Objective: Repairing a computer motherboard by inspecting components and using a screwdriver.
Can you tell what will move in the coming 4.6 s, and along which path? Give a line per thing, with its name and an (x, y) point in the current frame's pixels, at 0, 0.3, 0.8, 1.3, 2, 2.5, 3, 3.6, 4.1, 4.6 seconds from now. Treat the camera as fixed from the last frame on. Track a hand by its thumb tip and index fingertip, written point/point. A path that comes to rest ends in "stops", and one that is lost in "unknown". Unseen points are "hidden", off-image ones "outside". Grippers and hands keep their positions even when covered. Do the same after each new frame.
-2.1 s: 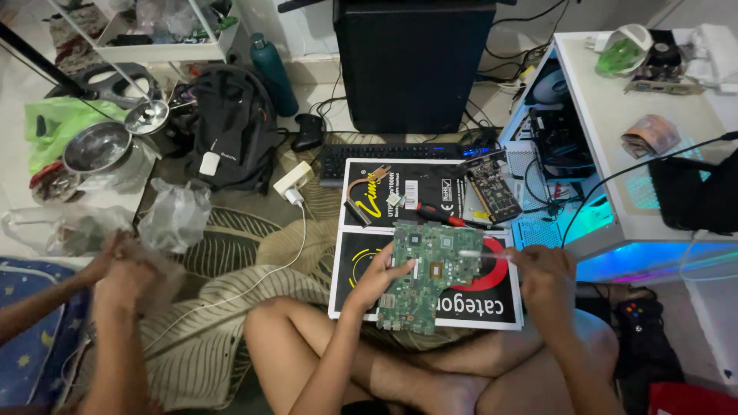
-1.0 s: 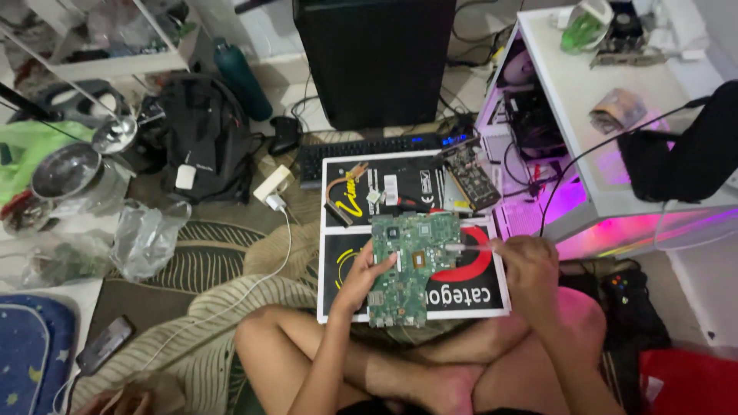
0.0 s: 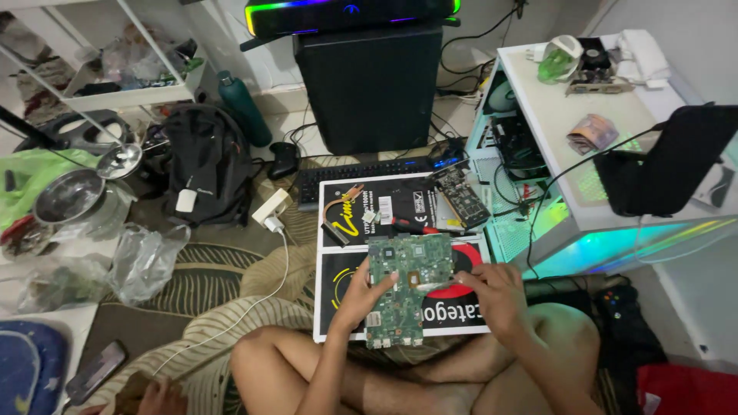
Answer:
toothbrush with white bristles: (443, 284) (452, 278) (440, 285) (441, 285) (459, 268) (451, 273) (443, 281) (447, 276) (442, 279) (452, 277)

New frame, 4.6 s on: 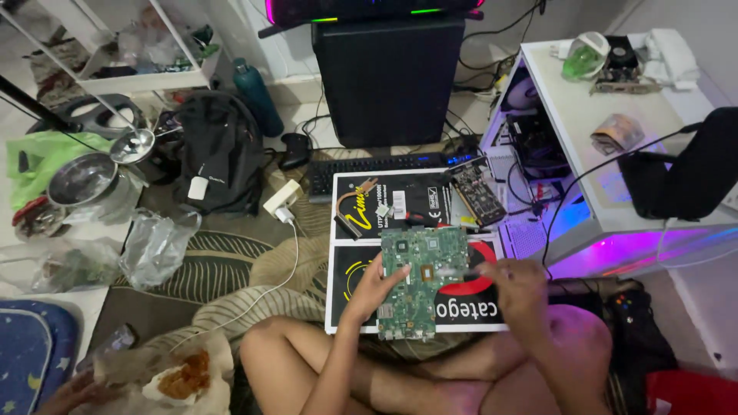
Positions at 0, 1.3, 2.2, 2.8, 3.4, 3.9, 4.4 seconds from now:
toothbrush with white bristles: (464, 272) (476, 262) (463, 270) (459, 275) (460, 270) (480, 259) (469, 268)

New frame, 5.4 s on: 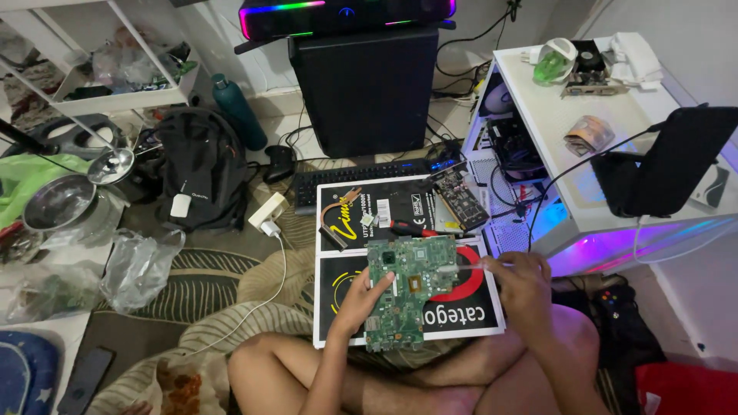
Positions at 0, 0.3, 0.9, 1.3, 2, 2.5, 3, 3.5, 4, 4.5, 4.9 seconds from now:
green laptop motherboard: (406, 288) (407, 289) (408, 290) (408, 289) (437, 272) (431, 283) stops
toothbrush with white bristles: (465, 267) (459, 271) (449, 267) (473, 259) (506, 280) (482, 292) (505, 269) (485, 281) (459, 285) (482, 282) (456, 299)
left hand: (390, 279)/(394, 272) (391, 279)/(397, 274) (391, 280)/(397, 274) (395, 282)/(396, 276) (412, 291)/(414, 286) (408, 301)/(410, 302) (409, 301)/(412, 302) (408, 298)/(410, 301) (407, 301)/(413, 297) (406, 300)/(411, 300) (405, 300)/(406, 304)
right hand: (495, 277)/(478, 265) (494, 281)/(470, 268) (465, 276)/(457, 267) (497, 275)/(487, 264) (508, 318)/(513, 295) (491, 325)/(493, 304) (504, 305)/(509, 291) (493, 315)/(498, 302) (465, 327)/(466, 312) (486, 324)/(488, 309) (471, 330)/(466, 315)

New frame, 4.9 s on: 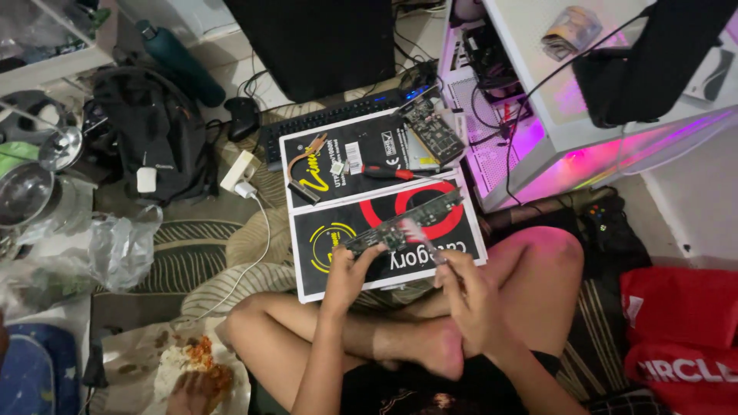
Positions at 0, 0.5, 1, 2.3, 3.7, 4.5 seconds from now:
green laptop motherboard: (402, 227) (388, 230) (386, 238) (386, 246) stops
toothbrush with white bristles: (427, 244) (450, 234) (449, 219) (441, 220) (427, 220) (420, 219)
left hand: (378, 249)/(381, 253) (375, 228)/(364, 202) (376, 229)/(362, 209) (371, 235)/(366, 214) stops
right hand: (443, 274)/(438, 259) (476, 245)/(467, 234) (477, 234)/(456, 221) (472, 231)/(448, 219) (452, 223)/(437, 214) (441, 230)/(428, 214)

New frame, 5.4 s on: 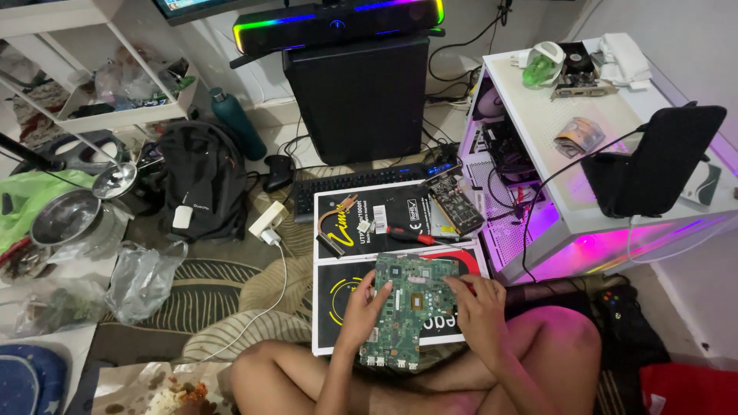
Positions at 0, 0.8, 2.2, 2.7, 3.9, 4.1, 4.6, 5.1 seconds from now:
toothbrush with white bristles: (437, 281) (436, 283) (437, 283) (428, 278) (404, 291) (415, 268) (414, 268) (403, 289)
left hand: (390, 288)/(392, 272) (388, 289)/(385, 273) (388, 289)/(389, 275) (386, 286)/(387, 272) (375, 276)/(389, 269) stops
right hand: (458, 295)/(446, 277) (455, 296)/(445, 278) (456, 296)/(446, 279) (455, 293)/(435, 275) (439, 280)/(414, 274) (442, 270)/(423, 259) (445, 275)/(424, 265) (428, 281)/(413, 276)

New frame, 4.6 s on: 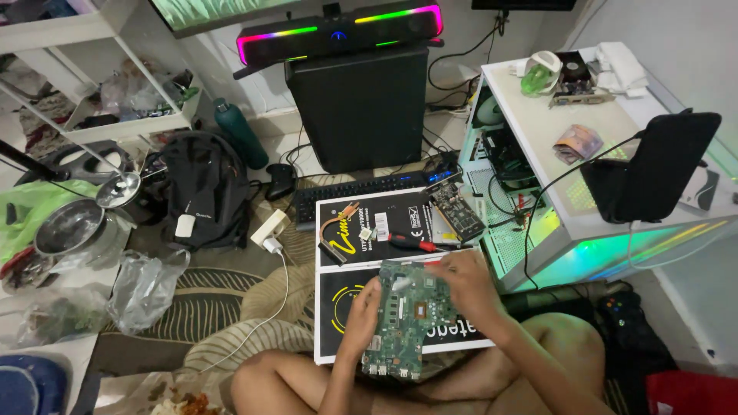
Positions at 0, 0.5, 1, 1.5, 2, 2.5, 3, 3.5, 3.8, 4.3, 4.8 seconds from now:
green laptop motherboard: (408, 315) (406, 316) (407, 315) (407, 316) (406, 315) (409, 303) (425, 298) (432, 298) (433, 295) (431, 290) (410, 288)
toothbrush with white bristles: (417, 276) (406, 296) (407, 299) (417, 282) (417, 275) (450, 268) (475, 282) (446, 294) (451, 290) (441, 292) (447, 291)
left hand: (379, 286)/(393, 280) (382, 287)/(392, 280) (383, 289)/(387, 280) (388, 292)/(389, 280) (385, 291)/(388, 279) (392, 307)/(381, 287) (403, 316)/(414, 281) (406, 334)/(404, 295) (407, 328)/(413, 302) (405, 327)/(407, 302) (387, 317)/(381, 292)
right hand: (448, 282)/(427, 272) (431, 288)/(416, 284) (435, 299)/(412, 288) (440, 289)/(423, 281) (444, 280)/(421, 272) (469, 284)/(462, 269) (489, 299)/(485, 282) (466, 320)/(458, 300) (480, 321)/(462, 298) (468, 323)/(450, 300) (476, 309)/(465, 294)

